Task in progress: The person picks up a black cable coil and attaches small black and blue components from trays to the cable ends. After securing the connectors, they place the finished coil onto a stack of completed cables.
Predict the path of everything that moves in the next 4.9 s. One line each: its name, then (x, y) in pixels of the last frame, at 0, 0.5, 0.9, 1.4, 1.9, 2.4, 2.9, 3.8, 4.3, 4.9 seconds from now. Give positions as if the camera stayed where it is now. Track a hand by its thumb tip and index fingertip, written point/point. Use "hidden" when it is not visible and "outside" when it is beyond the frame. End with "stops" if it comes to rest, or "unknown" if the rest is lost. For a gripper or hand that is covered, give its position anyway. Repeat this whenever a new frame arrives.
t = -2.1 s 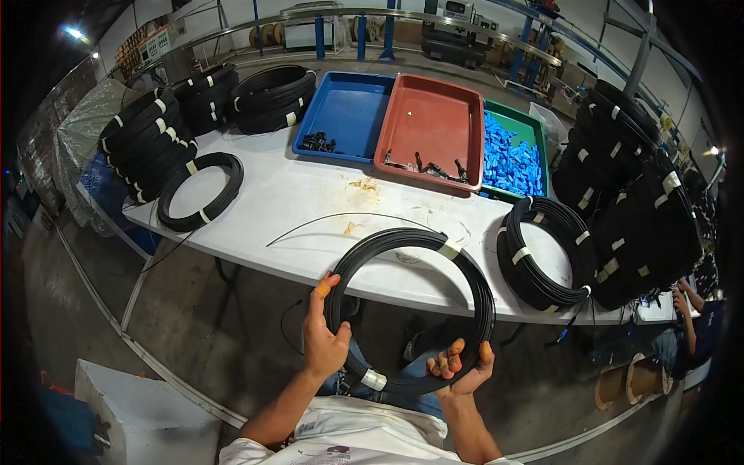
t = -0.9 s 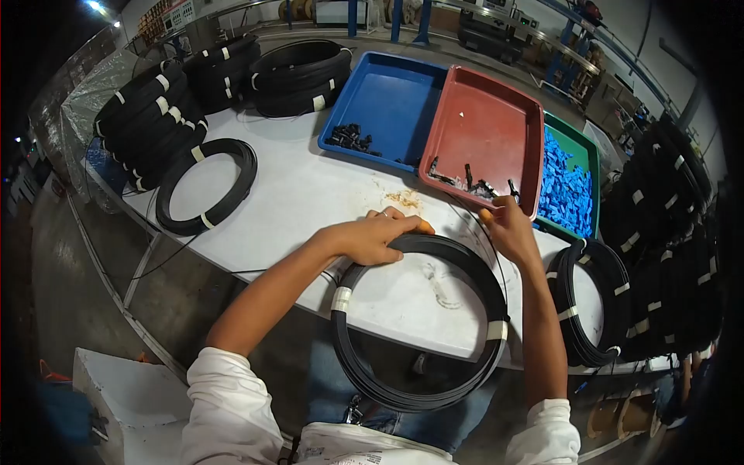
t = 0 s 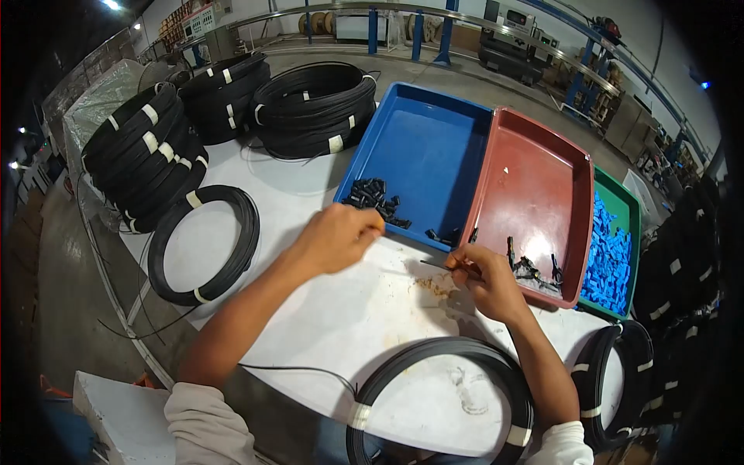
left hand: (376, 235)/(376, 230) (378, 200)/(381, 192) (374, 192)/(379, 184) (440, 269)/(444, 265) (374, 216)/(380, 209) (349, 182)/(364, 177) (359, 161)/(390, 149) (366, 183)/(366, 173) (458, 222)/(464, 207) (485, 299)/(487, 289)
right hand: (457, 276)/(453, 265) (465, 280)/(453, 270) (468, 276)/(463, 265) (479, 281)/(471, 270) (462, 297)/(452, 287) (458, 300)/(452, 289) (457, 303)/(449, 291) (456, 306)/(448, 295) (502, 286)/(499, 278) (523, 310)/(525, 306)

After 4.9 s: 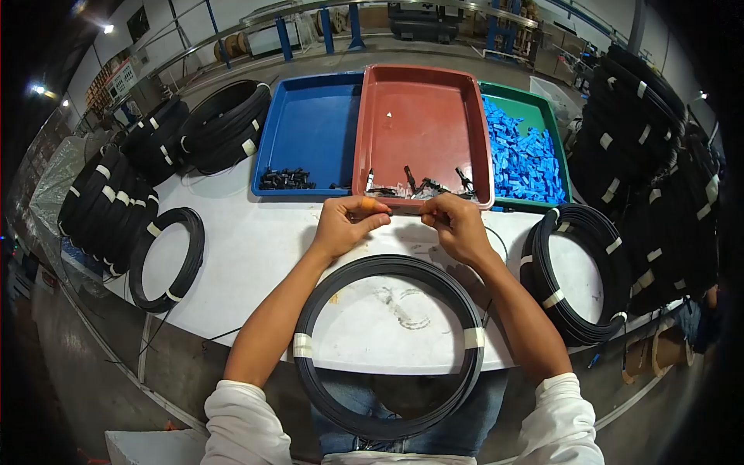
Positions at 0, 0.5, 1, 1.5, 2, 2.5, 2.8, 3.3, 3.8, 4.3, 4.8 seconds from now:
small black connector cap: (387, 212) (399, 222) (398, 224) (399, 231) (403, 234) hidden hidden hidden hidden hidden hidden
slim black connector body: hidden (382, 190) (382, 190) (382, 190) (382, 190) (382, 190) (387, 190) (399, 173) (396, 202) (398, 212) (400, 214)
left hand: (384, 219)/(384, 211) (395, 228)/(395, 216) (394, 233)/(395, 219) (394, 236)/(394, 227) (393, 236)/(391, 220) (367, 192)/(370, 184) (372, 186)/(381, 182) (390, 180)/(405, 161) (382, 209)/(391, 195) (385, 221)/(398, 205) (395, 224)/(395, 207)
right hand: (427, 219)/(426, 214) (431, 229)/(424, 221) (433, 230)/(426, 221) (427, 235)/(422, 229) (413, 237)/(411, 227) (418, 240)/(406, 233) (415, 242)/(409, 231) (418, 238)/(412, 227) (424, 227)/(423, 218) (419, 227)/(415, 215) (418, 225)/(415, 214)

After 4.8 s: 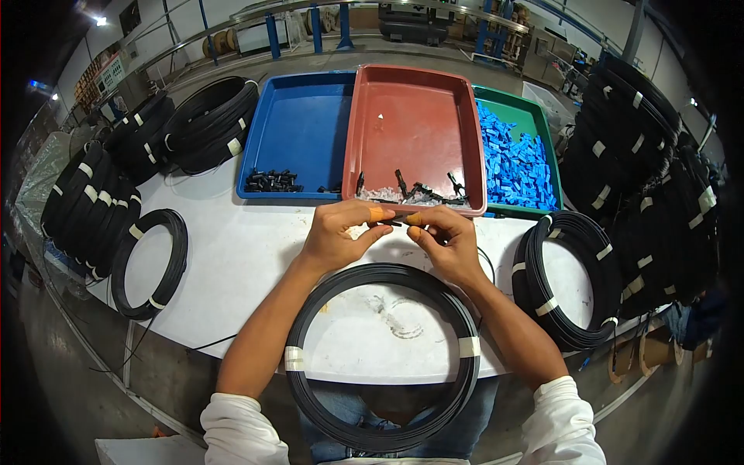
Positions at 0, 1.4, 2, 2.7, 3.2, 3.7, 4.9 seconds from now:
slim black connector body: (393, 221) (388, 229) (386, 231) (379, 230) (375, 224) (375, 229) hidden
left hand: (388, 231)/(389, 213) (385, 230)/(384, 223) (383, 227)/(381, 227) (375, 224)/(378, 224) (375, 226)/(375, 219) (382, 228)/(383, 222) (366, 187)/(371, 182)
right hand: (411, 232)/(409, 220) (396, 237)/(396, 233) (392, 241)/(395, 237) (387, 241)/(390, 235) (397, 240)/(399, 225) (407, 240)/(405, 230) (410, 248)/(406, 241)

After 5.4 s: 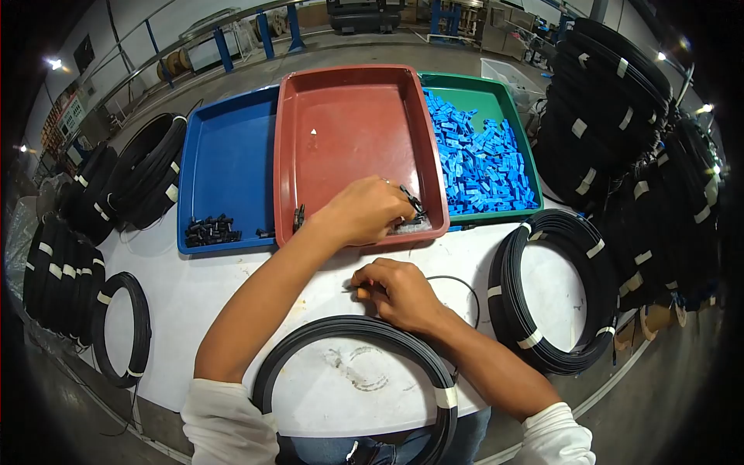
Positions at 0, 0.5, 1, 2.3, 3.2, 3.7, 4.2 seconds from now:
left hand: (393, 221)/(406, 217) (373, 202)/(383, 196) (390, 215)/(398, 205) (345, 204)/(354, 201) (341, 257)/(333, 232) (335, 287)/(327, 261) (335, 294)/(321, 272)
right hand: (360, 293)/(357, 284) (361, 293)/(357, 284) (361, 292)/(356, 284) (359, 293)/(355, 284) (367, 277)/(361, 265) (361, 280)/(356, 266) (362, 287)/(357, 275)

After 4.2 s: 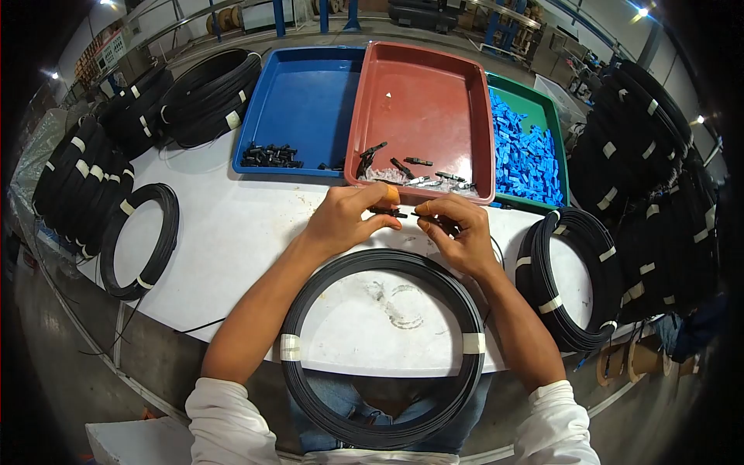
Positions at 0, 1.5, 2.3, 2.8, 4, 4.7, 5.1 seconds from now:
slim black connector body: (389, 213) (388, 215) (390, 213) (394, 207) (403, 213) (396, 223) (401, 227)
left hand: (399, 225)/(392, 201) (388, 213)/(393, 211) (383, 207)/(392, 208) (383, 206)/(385, 201) (395, 223)/(395, 208) (398, 229)/(394, 222) (395, 235)/(392, 227)
right hand: (423, 223)/(421, 211) (402, 224)/(404, 220) (399, 218)/(401, 219) (416, 221)/(415, 206) (427, 218)/(426, 212) (423, 227)/(421, 221) (422, 231)/(421, 223)

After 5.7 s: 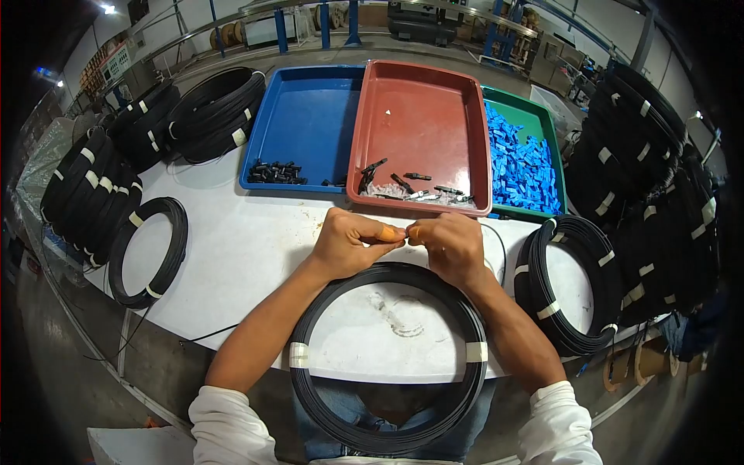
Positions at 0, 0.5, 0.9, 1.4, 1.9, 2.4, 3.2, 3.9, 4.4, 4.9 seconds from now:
left hand: (398, 241)/(401, 232) (400, 245)/(401, 237) (400, 242)/(400, 235) (399, 246)/(403, 236) (399, 244)/(401, 236) (396, 246)/(404, 240) (392, 236)/(392, 209) (376, 216)/(381, 189) (389, 186)/(389, 181) (395, 178)/(394, 175)

